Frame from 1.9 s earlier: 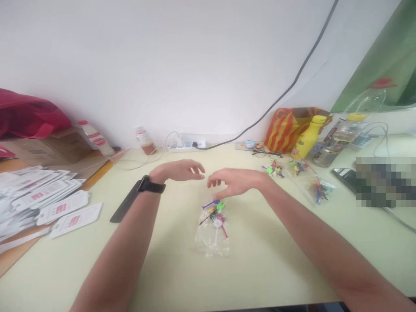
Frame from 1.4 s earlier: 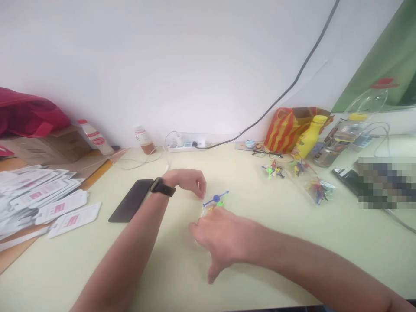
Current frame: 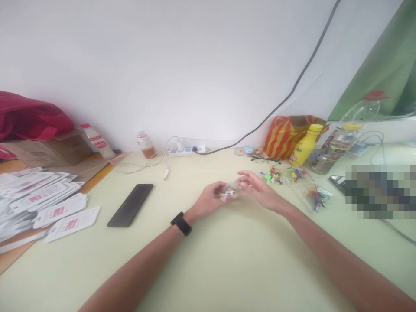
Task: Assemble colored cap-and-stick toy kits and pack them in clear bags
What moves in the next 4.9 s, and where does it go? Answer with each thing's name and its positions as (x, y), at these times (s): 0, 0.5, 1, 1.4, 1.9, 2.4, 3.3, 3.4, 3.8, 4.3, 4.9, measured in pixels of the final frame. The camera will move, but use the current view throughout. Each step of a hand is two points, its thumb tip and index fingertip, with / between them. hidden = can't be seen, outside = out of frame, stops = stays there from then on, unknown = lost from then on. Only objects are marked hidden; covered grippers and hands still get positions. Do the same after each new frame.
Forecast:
clear bag of colored cap-and-stick pieces: (229, 192) (241, 193) (249, 187) (247, 190) (251, 190) (245, 205) (241, 199) (244, 203) (242, 208) (242, 212) (243, 213)
left hand: (237, 195)/(234, 189) (236, 201)/(232, 194) (235, 200)/(232, 201) (230, 192)/(229, 184) (238, 208)/(238, 189) (245, 215)/(244, 206) (222, 188)/(232, 186) (234, 200)/(239, 197) (242, 212)/(231, 205) (237, 196)/(240, 205) (236, 195)/(242, 201)
right hand: (243, 183)/(238, 173) (247, 182)/(247, 189) (255, 176)/(256, 180) (256, 178)/(255, 180) (252, 181)/(253, 183) (251, 183)/(250, 183) (246, 188)/(245, 194) (245, 189)/(244, 189) (252, 184)/(248, 182) (240, 197)/(236, 188) (246, 190)/(245, 194)

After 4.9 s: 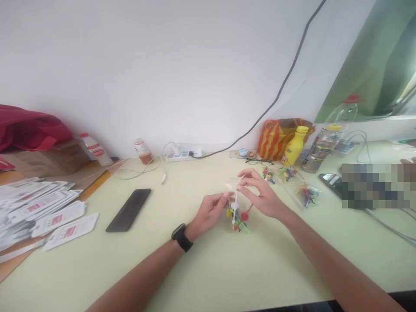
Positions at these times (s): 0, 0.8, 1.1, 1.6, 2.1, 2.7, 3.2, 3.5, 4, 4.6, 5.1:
clear bag of colored cap-and-stick pieces: (237, 212) (234, 215) (234, 214) (235, 213) (236, 214) (228, 218) (228, 211) (234, 200) (251, 195) (231, 209) (230, 212)
left hand: (229, 195)/(236, 201) (228, 195)/(231, 208) (227, 195)/(232, 206) (227, 195)/(235, 198) (227, 195)/(237, 197) (225, 194)/(232, 199) (219, 191)/(227, 189) (242, 213)/(240, 200) (235, 208)/(224, 214) (229, 194)/(234, 201) (225, 190)/(226, 195)
right hand: (239, 190)/(238, 194) (240, 195)/(241, 199) (244, 187)/(244, 190) (250, 183)/(247, 184) (251, 182)/(246, 183) (238, 198)/(233, 199) (237, 204)/(237, 206) (243, 191)/(243, 192) (254, 178)/(259, 184) (238, 191)/(242, 169) (237, 195)/(240, 198)

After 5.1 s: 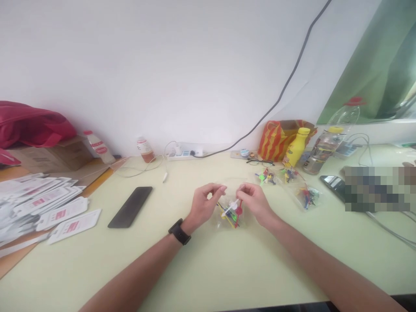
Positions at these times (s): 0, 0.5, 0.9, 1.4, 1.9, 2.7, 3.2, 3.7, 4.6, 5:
left hand: (225, 190)/(226, 194) (221, 188)/(222, 189) (221, 191)/(222, 189) (214, 188)/(221, 188) (219, 189)/(219, 186) (218, 190)/(218, 183) (215, 189)/(217, 189) (217, 189)/(217, 188) (225, 197)/(227, 197) (226, 198)/(225, 201)
right hand: (237, 195)/(240, 198) (237, 195)/(235, 194) (235, 194)/(232, 186) (243, 184)/(238, 190) (236, 189)/(236, 187) (236, 189)/(235, 183) (238, 189)/(236, 189) (237, 188)/(235, 187) (234, 194)/(232, 190) (232, 197)/(232, 202)

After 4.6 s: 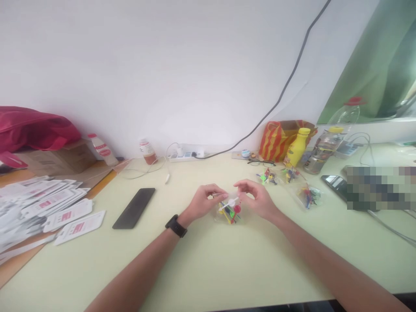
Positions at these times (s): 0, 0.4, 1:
left hand: (227, 197)/(228, 198) (228, 198)/(227, 201) (222, 194)/(218, 198)
right hand: (236, 194)/(234, 191) (233, 198)/(234, 202) (236, 195)/(239, 201)

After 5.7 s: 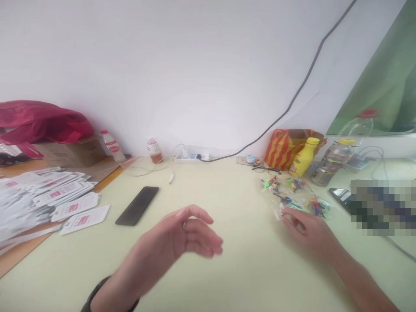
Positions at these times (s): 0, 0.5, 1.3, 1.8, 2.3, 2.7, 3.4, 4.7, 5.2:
clear plastic kit bag: (270, 184) (270, 184) (270, 184) (270, 184) (270, 184) (270, 184) (270, 184) (270, 184) (246, 192)
left hand: (190, 211)/(210, 230) (220, 216)/(222, 200) (225, 222)/(228, 196) (225, 227)/(229, 199) unknown
right hand: (285, 220)/(284, 217) (252, 225)/(245, 211) (228, 222)/(226, 197) (227, 225)/(227, 199) unknown

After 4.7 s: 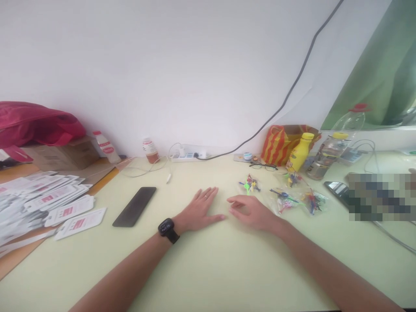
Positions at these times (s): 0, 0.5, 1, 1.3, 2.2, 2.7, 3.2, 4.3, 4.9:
clear plastic kit bag: (249, 185) (244, 188) (228, 197) (220, 196) (226, 165) (224, 171) hidden hidden hidden
green cap-and-stick piece: hidden hidden hidden hidden (199, 196) (201, 204) (195, 194) (203, 176) hidden
yellow cap-and-stick piece: hidden hidden hidden hidden (215, 203) (215, 203) (212, 192) (229, 210) (229, 210)
left hand: (224, 218)/(222, 189) (224, 216)/(221, 189) (213, 195)/(210, 182) (199, 182)/(206, 179) (208, 190)/(208, 183) (202, 192)/(198, 185) (194, 184)/(193, 179) (200, 182)/(201, 178) (194, 185)/(193, 186)
right hand: (233, 209)/(228, 199) (256, 182)/(250, 178) (235, 186)/(237, 187) (222, 183)/(227, 184) (242, 149)/(239, 147) (229, 172)/(226, 168) (209, 200)/(209, 199) (199, 183)/(200, 180) (210, 191)/(209, 189)

